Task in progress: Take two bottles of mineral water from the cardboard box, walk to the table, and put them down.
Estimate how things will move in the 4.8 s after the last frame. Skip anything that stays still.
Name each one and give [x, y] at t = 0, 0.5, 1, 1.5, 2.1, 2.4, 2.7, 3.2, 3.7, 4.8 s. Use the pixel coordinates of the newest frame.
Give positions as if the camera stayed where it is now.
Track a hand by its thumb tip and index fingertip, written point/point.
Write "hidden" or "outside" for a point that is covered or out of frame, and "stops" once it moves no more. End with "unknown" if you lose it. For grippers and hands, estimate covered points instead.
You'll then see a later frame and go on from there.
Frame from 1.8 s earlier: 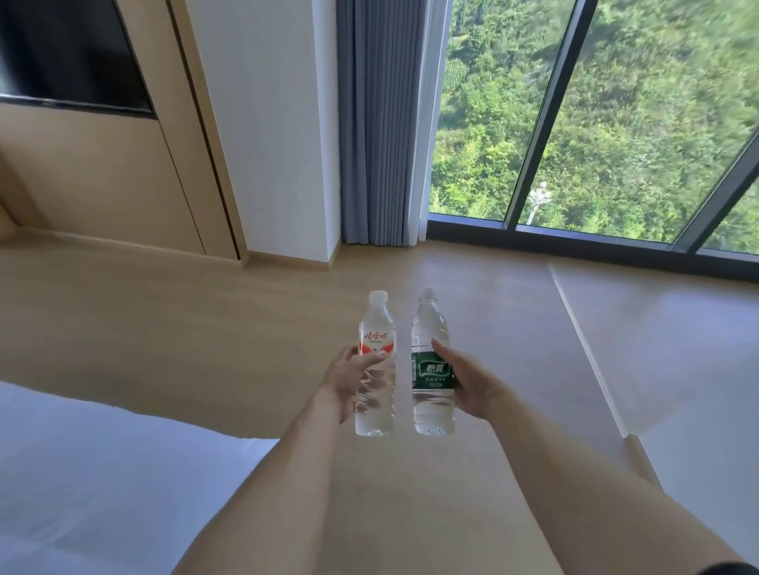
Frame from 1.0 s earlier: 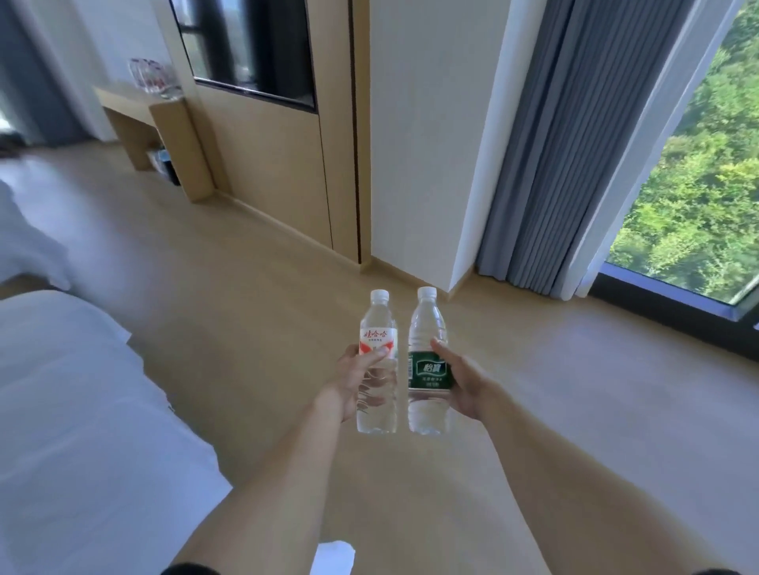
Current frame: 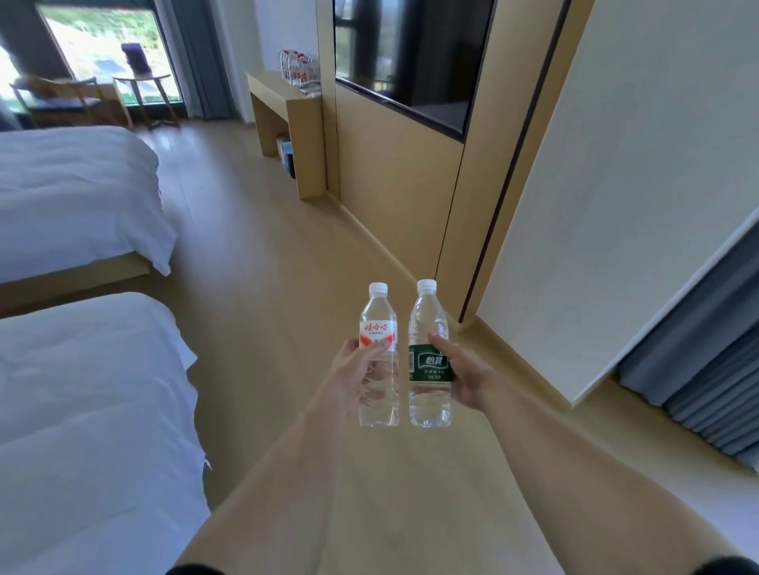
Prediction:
clear water bottle with white cap and red-white label: [378, 356] [330, 269] [299, 202] [268, 174] [242, 141] [229, 123] [220, 111] [209, 100] [210, 91] [219, 73]
clear water bottle with green label: [429, 356] [366, 264] [327, 201] [291, 171] [260, 139] [248, 123] [239, 108] [228, 100] [226, 91] [229, 72]
left hand: [393, 345]/[379, 347] [339, 254]/[330, 264] [307, 190]/[298, 200] [273, 165]/[268, 173] [246, 133]/[242, 141] [234, 114]/[229, 122] [224, 103]/[220, 111] [213, 94]/[210, 100] [212, 85]/[211, 92] [221, 68]/[221, 73]
right hand: [423, 337]/[415, 351] [360, 247]/[353, 265] [320, 188]/[315, 202] [285, 160]/[283, 174] [255, 128]/[252, 140] [242, 113]/[240, 126] [234, 97]/[232, 112] [224, 91]/[223, 101] [223, 83]/[221, 91] [226, 64]/[225, 72]

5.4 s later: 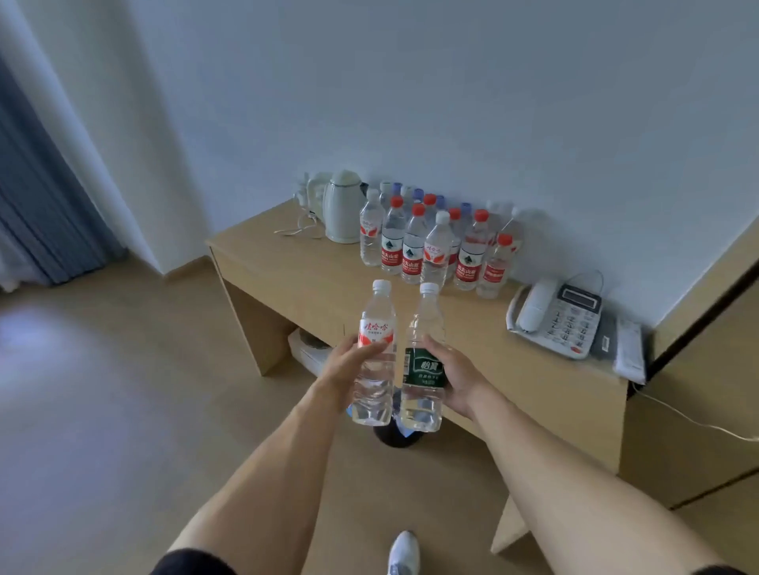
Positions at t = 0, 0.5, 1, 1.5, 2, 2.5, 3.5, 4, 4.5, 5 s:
clear water bottle with white cap and red-white label: [376, 353] [423, 294] [444, 280] [453, 283] [449, 279] [446, 276] [460, 262] stops
clear water bottle with green label: [423, 359] [461, 298] [477, 287] [481, 288] [477, 291] [473, 281] [476, 283] [485, 271] stops
left hand: [390, 348]/[379, 341] [434, 290]/[426, 284] [443, 285]/[446, 267] [447, 292]/[454, 266] [446, 291]/[455, 255] [453, 255]/[461, 239] [471, 236]/[471, 223] stops
right hand: [416, 338]/[408, 351] [455, 284]/[446, 292] [469, 286]/[479, 277] [468, 292]/[487, 281] [463, 294]/[485, 284] [466, 283]/[484, 265] [468, 282]/[489, 267] [481, 271]/[501, 263] [484, 266]/[502, 257] [484, 267]/[502, 257]

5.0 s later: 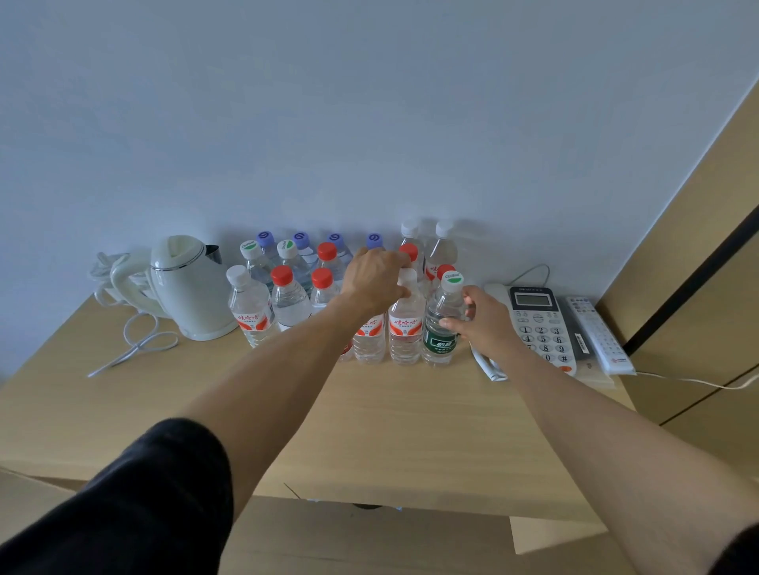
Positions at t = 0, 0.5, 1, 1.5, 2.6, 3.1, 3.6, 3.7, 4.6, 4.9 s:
water bottle with red cap and red label: [326, 298] [326, 298] [326, 298] [326, 298] [326, 298] [326, 298] [326, 298] [326, 298] [319, 321] [323, 319]
left hand: [409, 290]/[402, 265] [366, 297]/[369, 265] [368, 292]/[369, 263] [373, 293]/[375, 261] [414, 292]/[407, 265] [387, 295]/[391, 260] [367, 293]/[371, 269] [366, 294]/[371, 266] [326, 294]/[327, 276] [327, 296]/[328, 273]
right hand: [440, 323]/[454, 299] [439, 323]/[453, 296] [440, 322]/[453, 295] [439, 322]/[454, 297] [442, 317]/[454, 289] [442, 317]/[455, 288] [442, 317]/[455, 289] [442, 317]/[455, 289] [440, 319]/[453, 294] [437, 308]/[456, 276]

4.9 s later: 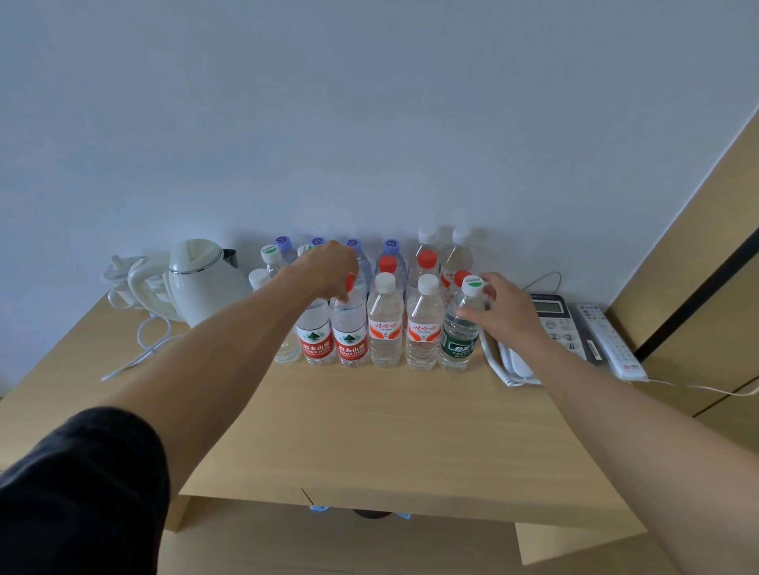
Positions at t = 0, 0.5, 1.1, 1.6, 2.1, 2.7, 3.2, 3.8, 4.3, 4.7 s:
clear water bottle with green label: [463, 324] [440, 321] stops
left hand: [348, 300]/[348, 278] [313, 283]/[320, 260] [304, 287]/[302, 279] [283, 289]/[285, 261] [266, 294]/[276, 277] [266, 297]/[278, 275] [310, 258]/[308, 242] [348, 256]/[346, 247] [365, 244]/[361, 228] [392, 293]/[398, 272]
right hand: [457, 312]/[475, 281] [381, 290]/[384, 271] [383, 290]/[380, 277] [343, 289]/[350, 269] [344, 292]/[347, 274] [343, 292]/[346, 274] [410, 248]/[404, 241] [425, 265]/[427, 248] [426, 268]/[428, 249] [415, 274]/[421, 265]

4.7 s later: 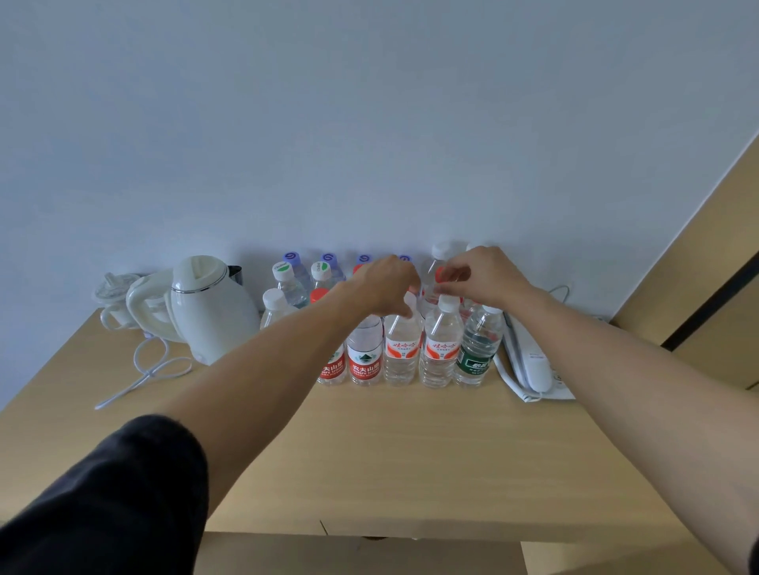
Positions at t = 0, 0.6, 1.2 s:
right hand: [436, 291]/[441, 282] [445, 316]/[442, 296] [446, 316]/[442, 294]

